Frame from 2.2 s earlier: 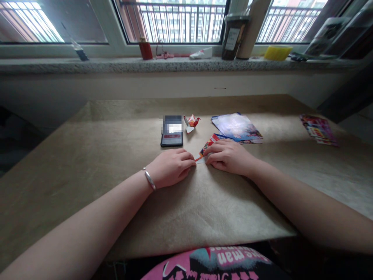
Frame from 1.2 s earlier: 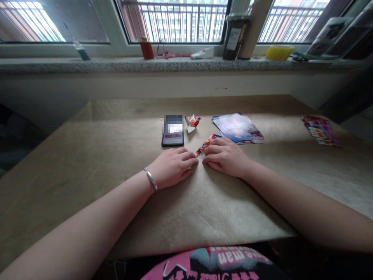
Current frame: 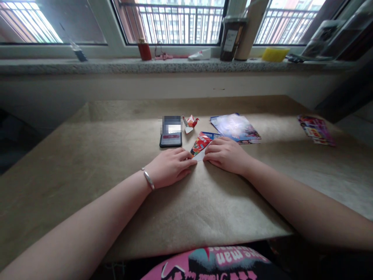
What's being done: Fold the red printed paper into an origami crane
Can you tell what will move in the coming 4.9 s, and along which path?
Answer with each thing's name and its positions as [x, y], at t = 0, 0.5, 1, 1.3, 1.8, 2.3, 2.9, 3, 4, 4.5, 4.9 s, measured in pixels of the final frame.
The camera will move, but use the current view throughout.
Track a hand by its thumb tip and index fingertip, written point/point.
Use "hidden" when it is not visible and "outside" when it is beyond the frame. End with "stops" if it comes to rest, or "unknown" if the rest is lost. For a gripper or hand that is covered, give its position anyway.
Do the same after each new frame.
red and blue printed folded paper: [203, 145] [203, 145] [205, 146] [206, 146] [206, 146] [207, 146] [207, 146] [207, 146] [201, 149] [203, 150] [203, 155]
left hand: [190, 170]/[197, 164] [189, 170]/[196, 164] [189, 170]/[195, 166] [189, 170]/[192, 167] [187, 171]/[187, 169] [186, 171]/[185, 170] [186, 170]/[186, 170] [187, 170]/[186, 170] [192, 170]/[199, 154] [191, 170]/[198, 156] [189, 172]/[200, 159]
right hand: [207, 158]/[205, 161] [212, 158]/[209, 161] [219, 156]/[214, 160] [222, 155]/[218, 158] [226, 154]/[223, 157] [229, 153]/[225, 157] [232, 153]/[229, 157] [231, 152]/[228, 155] [213, 150]/[211, 145] [221, 138]/[220, 148] [217, 155]/[219, 157]

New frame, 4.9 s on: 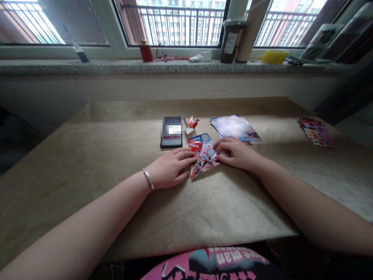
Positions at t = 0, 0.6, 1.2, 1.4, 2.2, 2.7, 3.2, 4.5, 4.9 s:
red and blue printed folded paper: [203, 156] [202, 161] [203, 165] [202, 163] [201, 158] [201, 153] [200, 152] [196, 150] [197, 149]
left hand: [189, 172]/[200, 160] [192, 173]/[202, 167] [192, 166]/[196, 153] [189, 165]/[197, 149] [185, 162]/[186, 162] [181, 162]/[178, 162] [179, 161]/[176, 163] [179, 157]/[170, 159] [180, 159]/[172, 157]
right hand: [216, 156]/[218, 158] [210, 161]/[201, 152] [210, 163]/[200, 155] [210, 163]/[201, 153] [214, 160]/[206, 158] [226, 159]/[214, 159] [224, 158]/[218, 158] [217, 153]/[216, 150] [219, 152]/[217, 151]

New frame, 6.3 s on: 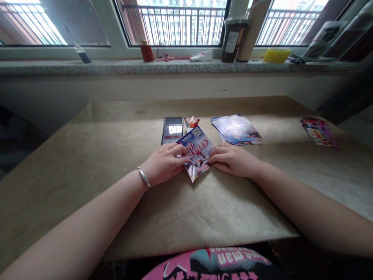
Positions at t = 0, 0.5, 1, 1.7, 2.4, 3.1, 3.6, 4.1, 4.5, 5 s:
red and blue printed folded paper: [195, 152] [194, 150] [194, 148] [192, 150] [194, 147] stops
left hand: [187, 166]/[191, 163] [183, 165]/[184, 165] [195, 176]/[187, 172] [186, 162]/[181, 163] [189, 166]/[188, 162] [187, 165]/[187, 161] [187, 165]/[189, 160] [187, 165]/[188, 159] [187, 164]/[188, 158] [189, 166]/[192, 157]
right hand: [214, 165]/[209, 165] [213, 162]/[212, 165] [212, 161]/[212, 163] [210, 161]/[206, 161] [212, 159]/[206, 160] [211, 157]/[206, 158] stops

